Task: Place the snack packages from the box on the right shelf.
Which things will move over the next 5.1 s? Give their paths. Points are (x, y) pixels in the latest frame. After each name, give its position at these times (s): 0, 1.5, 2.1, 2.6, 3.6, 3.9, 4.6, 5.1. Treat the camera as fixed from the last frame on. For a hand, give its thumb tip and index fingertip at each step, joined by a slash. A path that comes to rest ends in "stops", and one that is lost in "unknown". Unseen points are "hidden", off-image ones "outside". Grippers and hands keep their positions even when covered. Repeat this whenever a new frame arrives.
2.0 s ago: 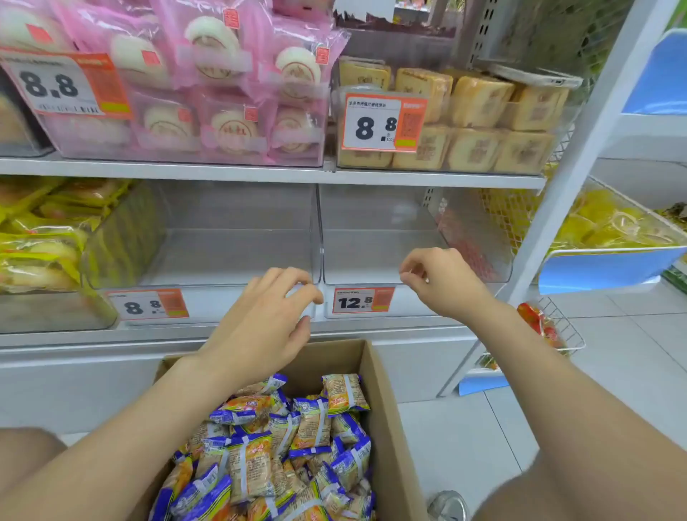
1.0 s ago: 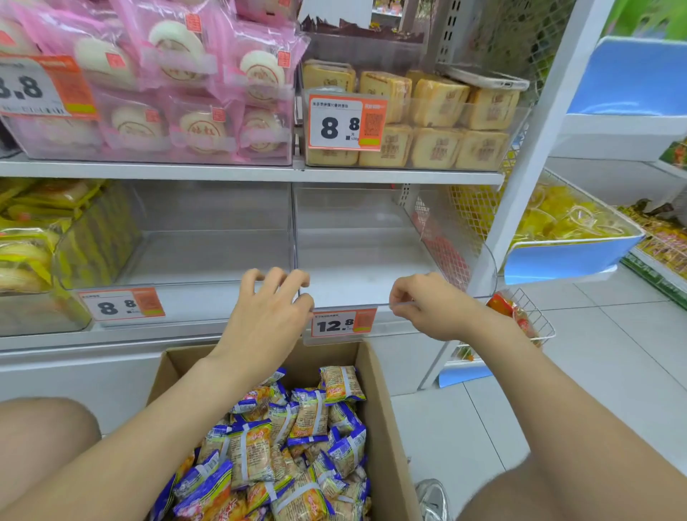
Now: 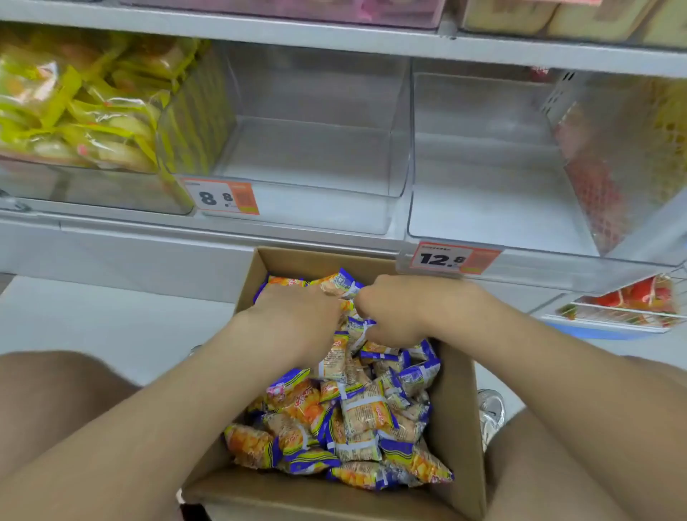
orange and blue snack packet: hidden (477, 200) (459, 147) (427, 138) (434, 174) stops
orange and blue snack packet: hidden hidden hidden hidden hidden hidden (438, 280) (470, 173)
left hand: (327, 326)/(321, 321) (474, 223)/(452, 203) (423, 169)/(413, 146) (418, 174)/(411, 159) (386, 282)/(383, 283) (357, 331)/(366, 301) (410, 315)/(424, 303) (452, 184)/(440, 149)
right hand: (373, 325)/(386, 322) (509, 168)/(499, 167) (465, 157)/(478, 129) (448, 141)/(458, 111) (495, 206)/(477, 207) (423, 294)/(414, 299) (456, 272)/(450, 275) (470, 182)/(474, 152)

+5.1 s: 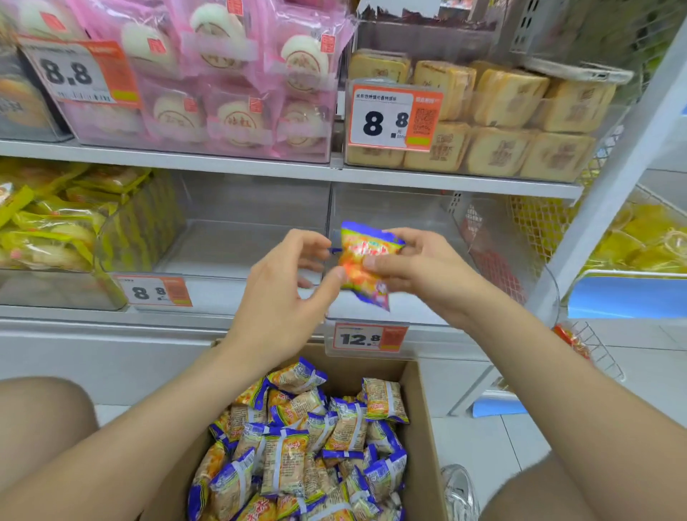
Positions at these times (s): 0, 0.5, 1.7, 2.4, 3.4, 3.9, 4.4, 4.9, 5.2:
orange and blue snack packet: (353, 264) (353, 264) (357, 249) (352, 248) stops
orange and blue snack packet: (367, 263) (362, 226) (353, 221) stops
orange and blue snack packet: (383, 400) (383, 400) (383, 400) (383, 400) (371, 400) (365, 401) (341, 418) (372, 328) (379, 276)
orange and blue snack packet: (283, 462) (283, 462) (283, 462) (283, 462) (283, 462) (284, 473) (299, 419) (289, 334) (296, 310)
left hand: (344, 273)/(332, 246) (333, 269)/(326, 250) (332, 271)/(328, 254) (331, 271)/(327, 256) (305, 418)/(302, 409) (290, 482)/(290, 443) (302, 423)/(318, 399) (302, 340)/(307, 278) (309, 295)/(305, 266)
right hand: (365, 270)/(369, 247) (370, 232)/(369, 213) (368, 243)/(372, 227) (361, 237)/(377, 223) (364, 430)/(356, 441) (383, 419)/(371, 390) (356, 401)/(339, 395) (370, 344)/(378, 319) (373, 278)/(381, 261)

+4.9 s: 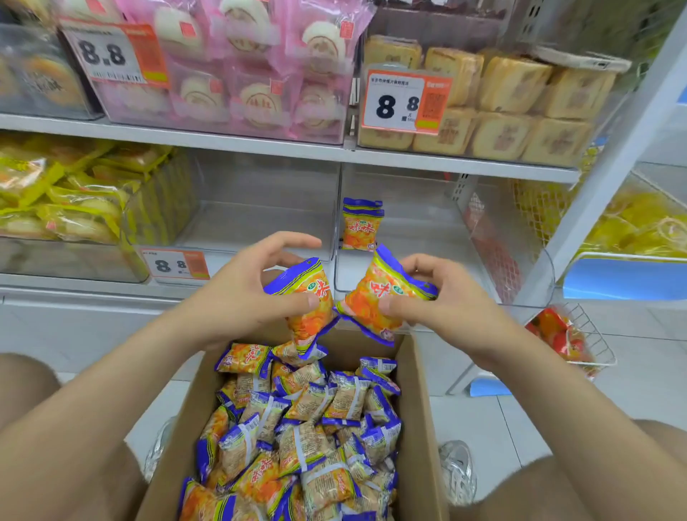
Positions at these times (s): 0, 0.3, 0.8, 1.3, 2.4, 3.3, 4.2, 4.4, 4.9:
orange and blue snack packet: (381, 295) (387, 254) (359, 243) (364, 230) stops
orange and blue snack packet: (305, 301) (309, 280) (314, 272) (325, 257) (363, 254) (365, 248) stops
orange and blue snack packet: (347, 400) (347, 400) (347, 400) (347, 400) (347, 400) (347, 400) (346, 396) (359, 395) (344, 329)
orange and blue snack packet: (304, 446) (304, 446) (304, 446) (304, 446) (304, 446) (304, 446) (317, 401) (306, 386) (303, 334)
left hand: (318, 304)/(322, 248) (323, 265)/(320, 239) (325, 258)/(324, 245) (325, 240)/(324, 226) (343, 270)/(335, 241) (320, 407)/(313, 402) (308, 407)/(335, 399) (305, 382)/(338, 358) (317, 336)/(341, 320)
right hand: (379, 309)/(386, 287) (381, 255)/(388, 239) (363, 247)/(374, 223) (352, 207)/(348, 217) (363, 263)/(389, 238) (367, 375)/(356, 379) (370, 416)/(368, 402) (356, 361)/(352, 344) (365, 324)/(354, 316)

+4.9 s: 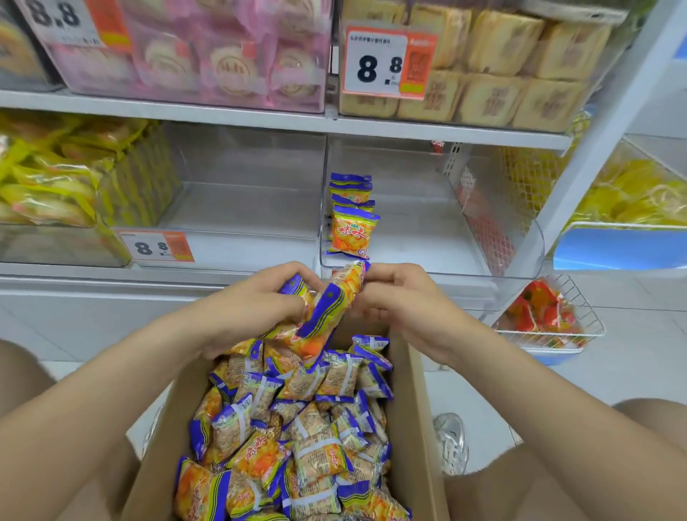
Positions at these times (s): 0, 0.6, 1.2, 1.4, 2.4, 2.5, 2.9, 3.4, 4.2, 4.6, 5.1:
orange and blue snack packet: (331, 306) (348, 265) (359, 235) (355, 243) (351, 230) stops
orange and blue snack packet: (288, 312) (303, 295) (317, 277) (316, 273) (380, 226) (360, 243) (352, 255) (351, 246) stops
orange and blue snack packet: (303, 381) (303, 381) (303, 381) (303, 381) (303, 381) (303, 381) (303, 381) (307, 379) (339, 301) (385, 221) (350, 254)
left hand: (302, 314)/(326, 296) (326, 275)/(325, 264) (325, 278)/(320, 255) (320, 269)/(314, 248) (309, 249)/(310, 214) (312, 259)/(311, 220) (318, 266)/(318, 248) (297, 375)/(307, 362) (318, 297)/(320, 316) (313, 253)/(319, 244) (315, 263)/(319, 231)
right hand: (351, 300)/(340, 293) (353, 273)/(355, 241) (363, 247)/(376, 237) (355, 258)/(374, 225) (384, 228)/(387, 208) (371, 249)/(375, 232) (355, 255)/(367, 241) (357, 358)/(349, 372) (351, 314)/(352, 293) (394, 233)/(398, 206) (365, 256)/(353, 247)

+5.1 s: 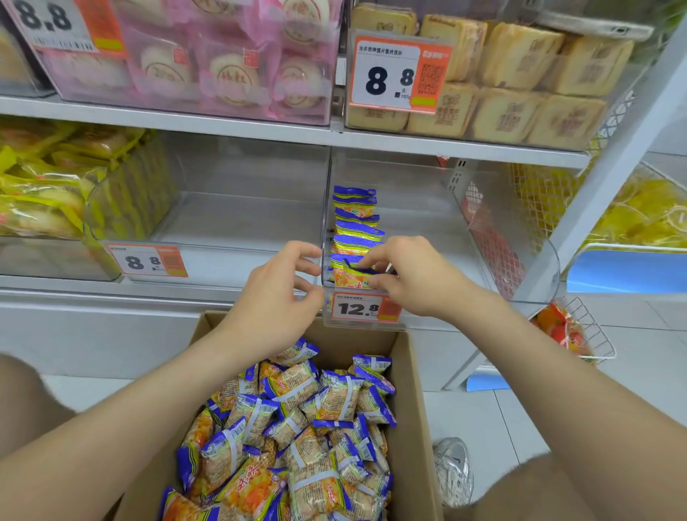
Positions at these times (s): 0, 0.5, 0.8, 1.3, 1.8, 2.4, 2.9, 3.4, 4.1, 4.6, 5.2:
orange and blue snack packet: (317, 489) (317, 489) (317, 489) (317, 489) (317, 489) (339, 490) (358, 496) (376, 312) (427, 217) (391, 213) (393, 201)
orange and blue snack packet: hidden hidden hidden hidden hidden hidden (304, 421) (312, 299) (355, 204) (362, 212) (369, 205)
left hand: (316, 283)/(321, 249) (316, 285)/(322, 238) (321, 278)/(324, 244) (322, 272)/(323, 248) (323, 338)/(320, 342) (320, 510)/(334, 450) (311, 396)/(315, 398) (357, 307)/(333, 295) (368, 212)/(351, 197) (368, 219)/(357, 203) (374, 199)/(363, 187)
right hand: (369, 275)/(357, 265) (343, 276)/(378, 239) (336, 287)/(348, 264) (358, 209)/(359, 223) (376, 280)/(368, 299) (357, 508)/(377, 483) (371, 452)/(355, 458) (404, 259)/(395, 251) (421, 224)/(439, 201) (406, 213)/(409, 197) (401, 176)/(392, 188)

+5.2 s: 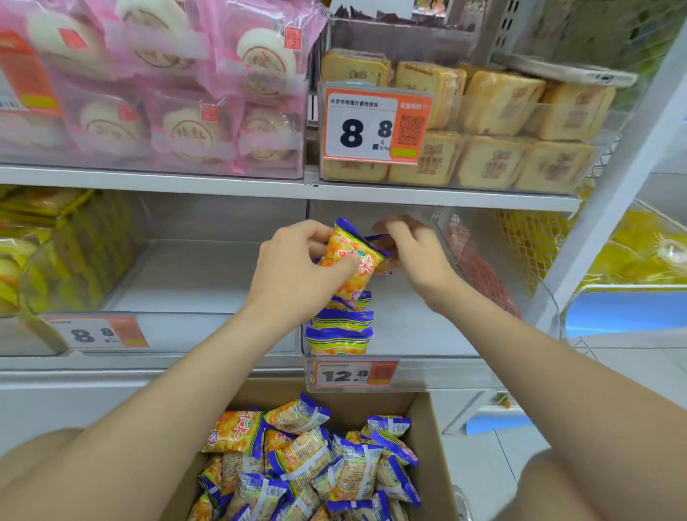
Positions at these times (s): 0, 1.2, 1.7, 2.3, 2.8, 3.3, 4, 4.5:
orange and blue snack packet: (351, 261) (378, 271) (375, 284) stops
orange and blue snack packet: (235, 432) (235, 432) hidden hidden (335, 386) (398, 278) (379, 298) (379, 298)
left hand: (356, 254)/(343, 241) (326, 289)/(313, 255) (245, 442)/(242, 439) (247, 477)/(240, 430) (340, 422)/(318, 359) (348, 354)/(352, 341) (349, 411)/(341, 409) (289, 437)/(282, 414)
right hand: (384, 224)/(375, 234) (392, 272)/(411, 259) (310, 456)/(303, 458) (324, 466)/(330, 469) (354, 384)/(358, 380) (411, 272)/(411, 254) (392, 271)/(389, 277) (333, 468)/(350, 467)

